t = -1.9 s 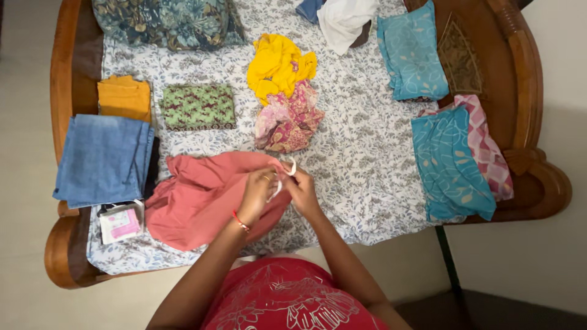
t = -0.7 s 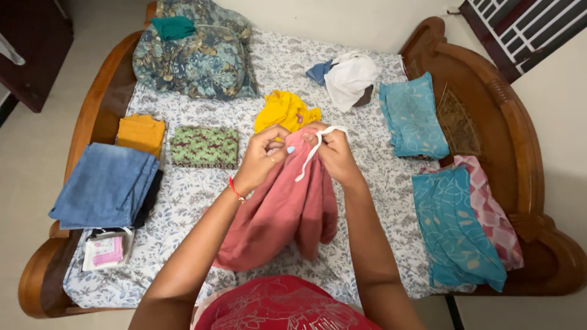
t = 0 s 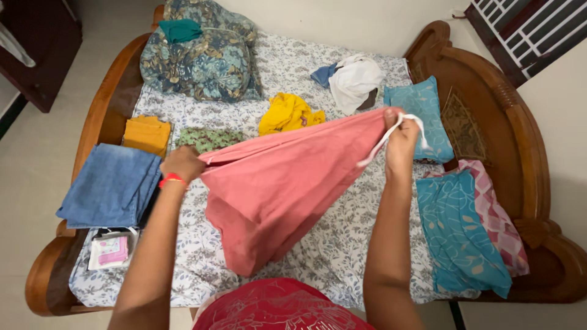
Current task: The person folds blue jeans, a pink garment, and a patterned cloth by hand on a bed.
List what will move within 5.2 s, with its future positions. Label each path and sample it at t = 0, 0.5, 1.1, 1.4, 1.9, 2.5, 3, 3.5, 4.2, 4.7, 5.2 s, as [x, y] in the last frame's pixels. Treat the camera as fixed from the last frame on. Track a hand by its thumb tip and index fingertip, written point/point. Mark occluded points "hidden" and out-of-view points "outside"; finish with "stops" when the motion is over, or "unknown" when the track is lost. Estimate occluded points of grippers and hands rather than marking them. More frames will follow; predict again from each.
salmon pink drawstring garment: [280, 183] [264, 177] [275, 161] [270, 154] [246, 182] [263, 222] [268, 204] [267, 165] [260, 160] [297, 157] [420, 167]
left hand: [208, 166]/[202, 160] [158, 128]/[168, 128] [157, 100]/[159, 90] [126, 72]/[128, 72] [154, 110]/[155, 115] [263, 148]/[261, 155] [285, 133]/[292, 131] [277, 94]/[284, 99] [227, 83]/[229, 95] [255, 95]/[257, 97] [392, 162]/[387, 169]
right hand: [385, 110]/[379, 121] [382, 112]/[379, 113] [422, 117]/[427, 118] [428, 120]/[433, 122] [412, 157]/[411, 153] [292, 158]/[293, 162] [300, 154]/[296, 142] [261, 210]/[261, 202] [329, 121]/[339, 118] [376, 111]/[381, 93] [498, 107]/[499, 102]

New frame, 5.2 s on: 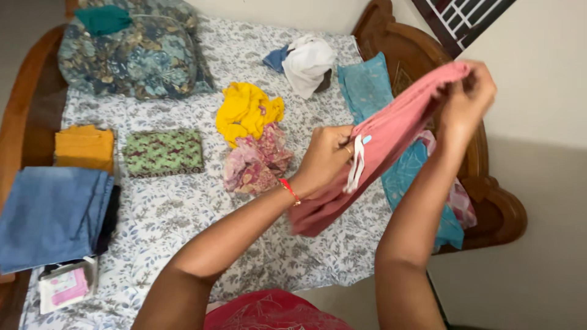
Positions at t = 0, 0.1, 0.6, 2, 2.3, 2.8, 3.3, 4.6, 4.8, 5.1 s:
salmon pink drawstring garment: [385, 142] [385, 141] [293, 180] [281, 238] [280, 254] [273, 242] [271, 241] [252, 243] [249, 245] [248, 248]
left hand: [356, 142]/[352, 149] [353, 143]/[354, 150] [212, 214]/[216, 207] [204, 276]/[202, 279] [185, 303]/[179, 312] [183, 294]/[176, 300] [232, 275]/[225, 269] [257, 249]/[266, 244] [263, 257]/[255, 247] [250, 254]/[239, 245]
right hand: [451, 71]/[452, 65] [440, 62]/[439, 54] [238, 135]/[230, 125] [362, 243]/[358, 243] [365, 254]/[370, 252] [356, 206]/[354, 206] [320, 227]/[323, 222] [275, 248]/[275, 237] [275, 246]/[275, 235] [288, 235]/[280, 222]

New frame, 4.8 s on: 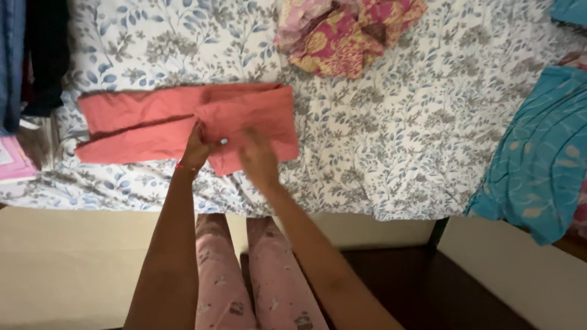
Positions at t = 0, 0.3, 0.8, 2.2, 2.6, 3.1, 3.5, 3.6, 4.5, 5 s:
salmon pink drawstring garment: [197, 124] [182, 121] [178, 112] [190, 118] [174, 127] [148, 141] [76, 145] [77, 144] [104, 129] hidden
left hand: [216, 143]/[209, 121] [197, 130]/[181, 108] [204, 130]/[178, 107] [164, 131]/[175, 131] [170, 146]/[160, 124] [198, 160]/[195, 132] [172, 129]/[182, 120] [166, 129]/[179, 122] [174, 132]/[176, 127] outside
right hand: [239, 149]/[244, 131] [266, 132]/[260, 106] [276, 125]/[292, 106] [222, 154]/[223, 126] [236, 151]/[241, 127] [237, 142]/[245, 124] [174, 167]/[181, 133] [167, 169]/[177, 135] [188, 149]/[206, 124] [142, 14]/outside

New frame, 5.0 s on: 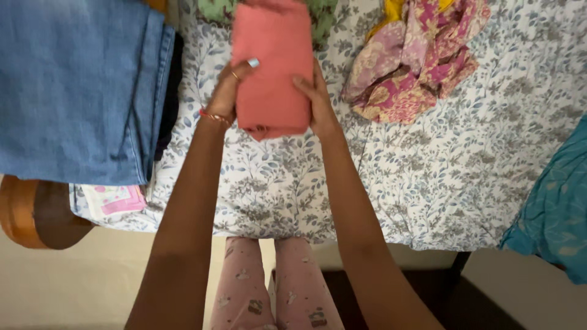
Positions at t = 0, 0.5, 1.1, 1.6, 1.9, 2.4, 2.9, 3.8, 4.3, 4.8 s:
salmon pink drawstring garment: [272, 69] [273, 15] [262, 20] hidden hidden hidden hidden hidden hidden hidden
pink and gold patterned cloth: [415, 62] [415, 62] [415, 62] [417, 83] [356, 123] [311, 181] [301, 188] [272, 156] [275, 155] [266, 122]
left hand: [252, 68]/[261, 64] [229, 1]/outside [265, 36]/[266, 43] [280, 137]/[282, 137] [308, 169]/[315, 168] [303, 219]/[303, 198] [256, 288]/[259, 263] [248, 321]/[229, 273] outside/[211, 313] [72, 319]/[86, 298]
right hand: [295, 84]/[305, 59] outside [328, 33]/[348, 10] [350, 134]/[359, 137] [300, 216]/[300, 205] [357, 225]/[336, 222] [343, 224]/[322, 200] [372, 238]/[382, 226] [378, 275]/[387, 240] [353, 219]/[362, 200]

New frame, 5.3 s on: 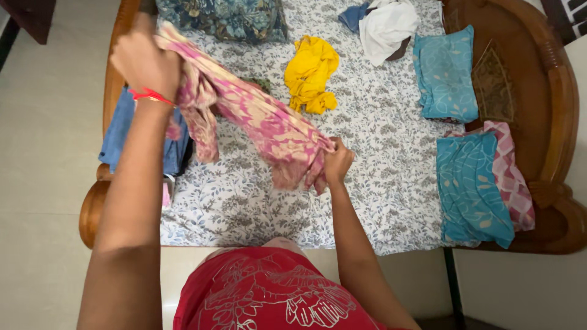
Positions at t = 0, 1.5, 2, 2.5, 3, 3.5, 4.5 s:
pink and gold patterned cloth: [252, 115] [276, 164] [279, 166] [277, 175] [274, 175] [268, 183] [268, 177]
left hand: [159, 43]/[154, 35] [271, 151]/[281, 148] [285, 174]/[278, 138] [246, 158]/[250, 160] [266, 171]/[267, 151] [271, 176]/[276, 169] [269, 168]/[268, 160]
right hand: [327, 144]/[329, 140] [276, 170]/[285, 135] [296, 143]/[286, 143] [305, 162]/[304, 142] [292, 161]/[285, 147] [284, 169]/[285, 166] [279, 178]/[280, 173]

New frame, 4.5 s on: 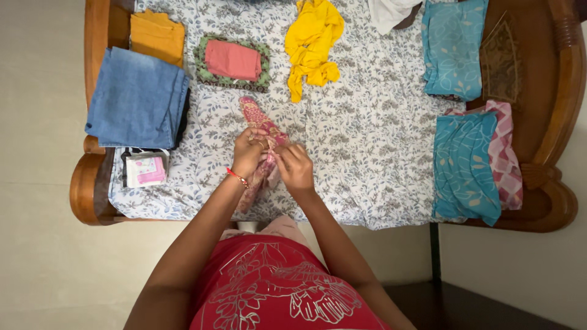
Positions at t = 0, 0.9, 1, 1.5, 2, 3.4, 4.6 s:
pink and gold patterned cloth: [264, 151] [282, 155] [289, 152] [329, 136] [326, 127] [364, 109] [285, 43]
left hand: [265, 141]/[265, 133] [278, 146]/[284, 135] [281, 147]/[288, 136] [272, 113]/[274, 109] [246, 131]/[250, 121] [168, 38]/[166, 33] [122, 4]/outside
right hand: [276, 153]/[277, 149] [304, 135]/[299, 131] [320, 126]/[316, 124] [446, 101]/[446, 99] [461, 85]/[459, 82] [582, 99]/[584, 101] [464, 99]/[465, 103]

